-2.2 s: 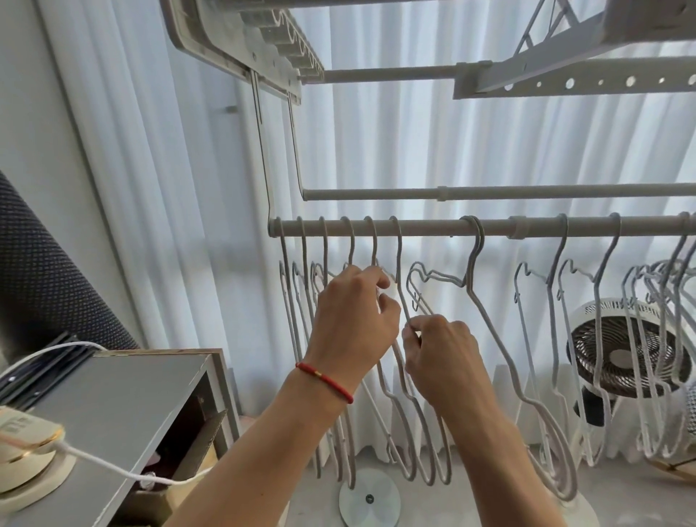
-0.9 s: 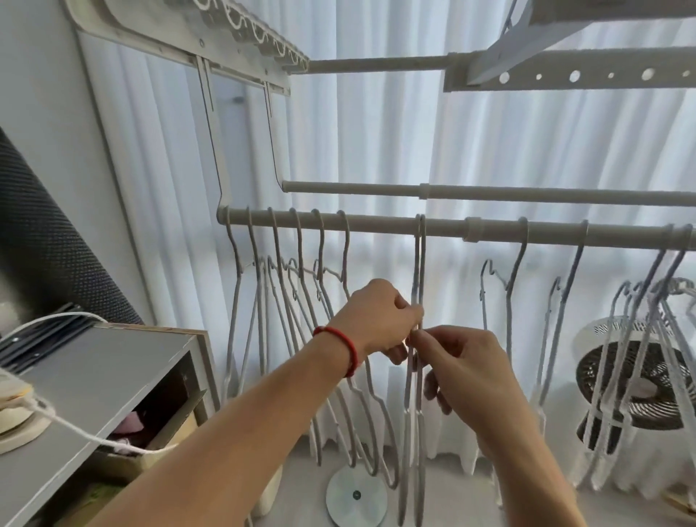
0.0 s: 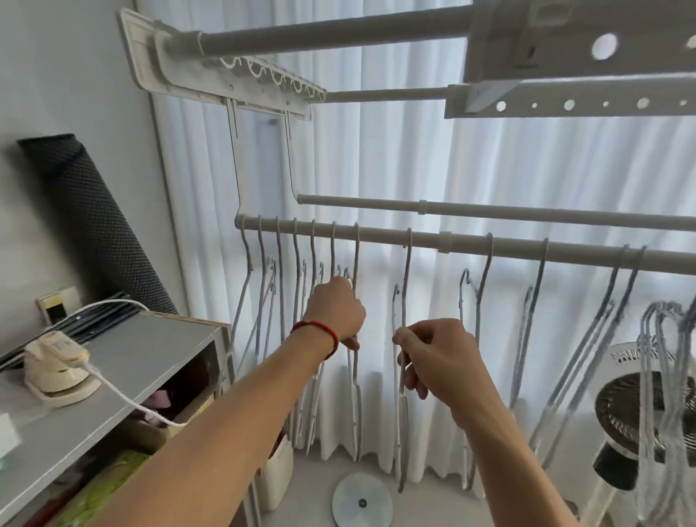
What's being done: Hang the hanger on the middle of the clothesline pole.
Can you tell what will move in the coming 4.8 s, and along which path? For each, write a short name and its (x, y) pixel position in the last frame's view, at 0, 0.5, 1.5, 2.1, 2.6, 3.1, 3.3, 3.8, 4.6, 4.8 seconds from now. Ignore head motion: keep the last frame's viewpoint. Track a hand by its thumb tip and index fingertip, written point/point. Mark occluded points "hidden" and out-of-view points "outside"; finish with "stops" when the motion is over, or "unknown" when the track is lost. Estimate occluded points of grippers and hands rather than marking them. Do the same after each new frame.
grey wire hanger: (355, 348) (357, 346) (348, 347) (341, 350) (341, 364) stops
grey wire hanger: (401, 359) (388, 353) (371, 349) (364, 348) (385, 357) (368, 355) (369, 358) (362, 360) (370, 356) (372, 358)
grey wire hanger: (472, 353) (472, 353) (472, 353) (472, 353) (468, 355) (448, 352) (428, 348) (399, 344) (397, 352) (397, 354)
left hand: (349, 299)/(349, 315) (350, 297)/(350, 313) (348, 302)/(348, 315) (345, 300)/(343, 313) (396, 290)/(387, 299) (404, 309)/(401, 310) (395, 305)/(395, 296) (389, 305)/(386, 290) stops
right hand: (408, 336)/(397, 352) (393, 333)/(385, 349) (381, 331)/(371, 349) (373, 329)/(365, 351) (444, 349)/(490, 325) (422, 346)/(454, 347) (408, 345)/(425, 350) (383, 341)/(405, 337) (378, 344)/(392, 352) (380, 340)/(394, 349)

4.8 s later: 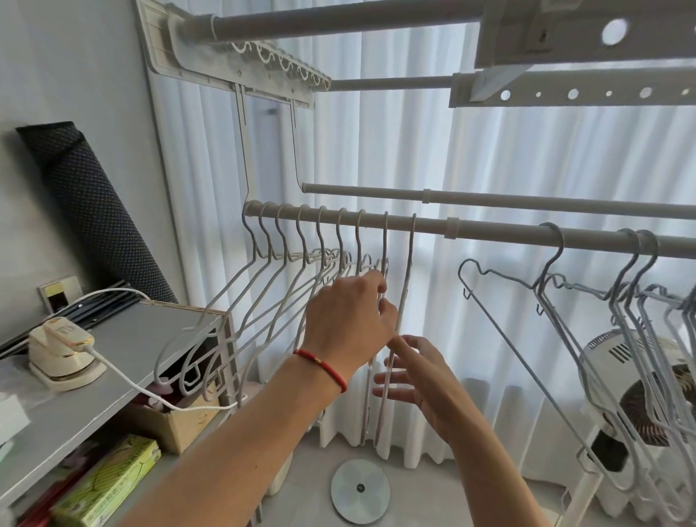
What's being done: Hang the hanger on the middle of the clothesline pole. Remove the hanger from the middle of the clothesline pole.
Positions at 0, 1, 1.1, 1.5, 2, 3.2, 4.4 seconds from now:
grey wire hanger: (538, 353) (501, 340) (496, 338) (487, 339) (433, 335) (419, 341) (419, 341)
grey wire hanger: (607, 364) (607, 364) (607, 364) (607, 364) (607, 364) (607, 364) (510, 353)
left hand: (390, 290)/(387, 275) (435, 296)/(436, 284) (431, 296)/(432, 284) (419, 296)/(420, 285) (412, 296)/(410, 283) (539, 345)/(538, 332) (514, 351)/(523, 378)
right hand: (381, 322)/(394, 333) (492, 351)/(483, 350) (484, 342)/(472, 352) (479, 335)/(464, 353) (432, 325)/(415, 340) (580, 376)/(578, 355) (611, 388)/(610, 347)

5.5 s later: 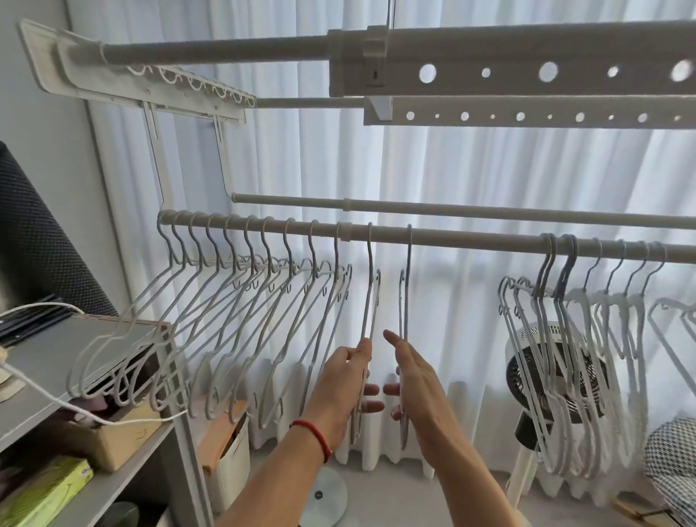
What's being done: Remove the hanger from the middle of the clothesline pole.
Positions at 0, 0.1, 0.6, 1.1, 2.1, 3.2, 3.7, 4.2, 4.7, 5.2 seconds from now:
grey wire hanger: (530, 348) (530, 348) (530, 348) (530, 348) (530, 348) (520, 352) (483, 350) (459, 344) (433, 341) (422, 339)
grey wire hanger: (538, 349) (538, 349) (538, 349) (538, 349) (538, 349) (535, 354) (500, 352) (478, 345) (481, 345) (457, 343)
left hand: (364, 335)/(372, 352) (363, 335)/(371, 352) (362, 335)/(366, 349) (361, 335)/(366, 347) (386, 355)/(376, 318) (541, 365)/(508, 365) (512, 362)/(483, 363) (468, 357)/(452, 361) (440, 350)/(435, 352) (426, 351)/(427, 354)
right hand: (405, 338)/(386, 325) (399, 337)/(380, 325) (394, 338)/(369, 334) (394, 336)/(366, 338) (431, 341)/(419, 327) (544, 378)/(546, 339) (500, 372)/(492, 349) (473, 357)/(448, 380) (478, 368)/(461, 365) (461, 372)/(446, 371)

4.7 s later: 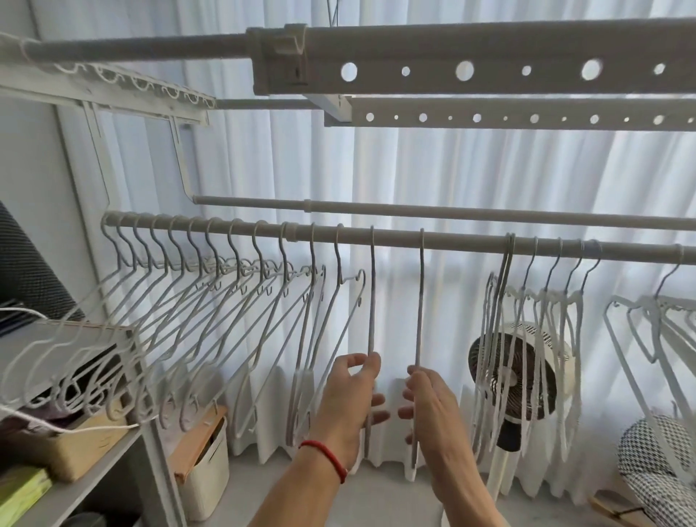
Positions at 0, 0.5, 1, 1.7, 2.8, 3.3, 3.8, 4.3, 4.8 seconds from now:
grey wire hanger: (371, 342) (361, 340) (358, 341) (350, 343) stops
grey wire hanger: (418, 346) (394, 343) (385, 344) (374, 345) stops
grey wire hanger: (487, 348) (487, 348) (487, 348) (487, 348) (475, 350) (430, 347) (409, 347) (404, 347) (402, 347)
grey wire hanger: (494, 349) (494, 349) (494, 349) (494, 349) (485, 351) (469, 351) (436, 353) (425, 349) (428, 349)
left hand: (375, 351)/(373, 352) (362, 352)/(365, 355) (359, 353)/(360, 356) (384, 363)/(367, 326) (486, 359)/(476, 371) (437, 360)/(436, 366) (410, 361)/(408, 367) (398, 360)/(394, 362) (398, 360)/(393, 363)
right hand: (409, 368)/(398, 365) (395, 373)/(380, 372) (386, 369)/(372, 370) (407, 366)/(411, 348) (479, 367)/(460, 381) (458, 370)/(452, 399) (430, 363)/(434, 396) (418, 365)/(409, 393) (421, 366)/(413, 396)

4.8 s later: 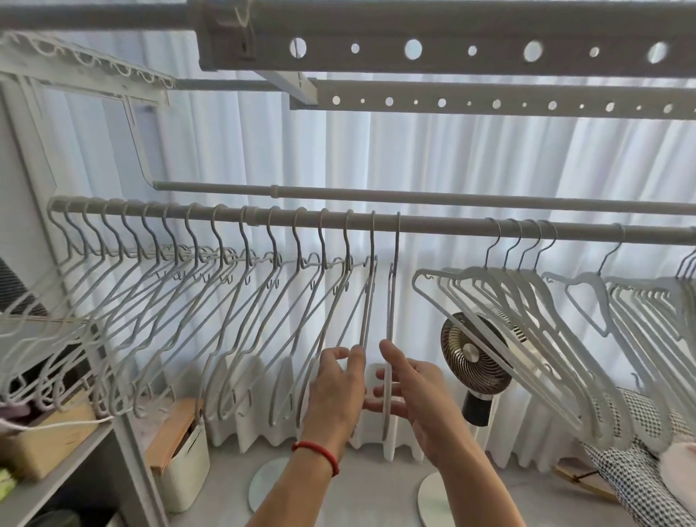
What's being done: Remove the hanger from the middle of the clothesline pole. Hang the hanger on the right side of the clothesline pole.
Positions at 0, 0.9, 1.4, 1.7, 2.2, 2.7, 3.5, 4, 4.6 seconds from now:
white plastic hanger: (484, 331) (484, 331) (484, 331) (478, 329) (469, 332) (449, 329) (424, 329) (416, 328) (412, 328)
white plastic hanger: (508, 332) (508, 332) (508, 332) (508, 332) (495, 332) (480, 332) (471, 328) (440, 329) (446, 329)
left hand: (357, 339)/(354, 343) (361, 342)/(361, 347) (456, 360)/(457, 330) (549, 352)/(516, 351) (530, 348)/(494, 354) (474, 350)/(458, 351) (447, 340)/(435, 348) (437, 343)/(427, 354) (429, 346)/(418, 350)
right hand: (378, 343)/(372, 373) (386, 342)/(381, 368) (508, 349)/(501, 327) (562, 383)/(557, 356) (534, 356)/(509, 358) (505, 350)/(469, 371) (455, 346)/(452, 353) (455, 357)/(440, 375) (456, 358)/(442, 372)

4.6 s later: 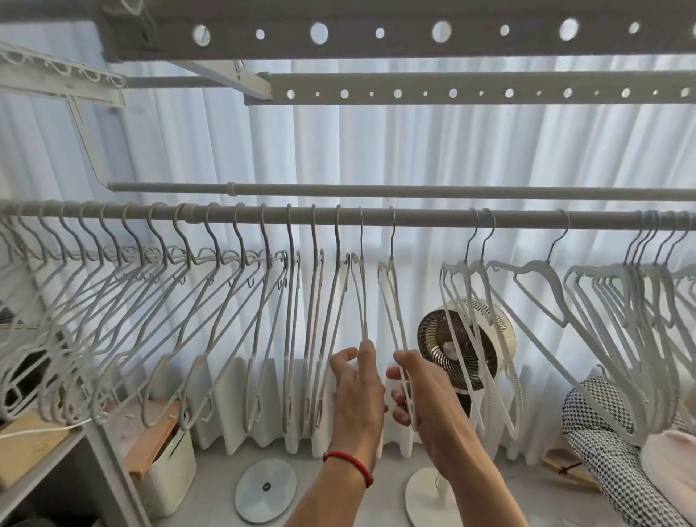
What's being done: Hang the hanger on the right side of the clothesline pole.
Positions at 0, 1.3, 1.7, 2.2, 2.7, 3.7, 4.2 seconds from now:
white plastic hanger: (465, 324) (465, 324) (465, 324) (471, 326) (465, 326) (441, 329) (424, 329)
white plastic hanger: (485, 324) (485, 324) (485, 324) (493, 326) (484, 328) (485, 330) (470, 328)
left hand: (367, 340)/(361, 345) (371, 336)/(357, 342) (394, 340)/(359, 303) (510, 348)/(482, 330) (493, 341)/(462, 341) (449, 337)/(433, 338) (423, 335)/(413, 341)
right hand: (394, 352)/(382, 367) (387, 355)/(379, 371) (415, 337)/(422, 318) (513, 340)/(482, 349) (494, 345)/(460, 360) (510, 346)/(479, 351) (489, 345)/(454, 346)

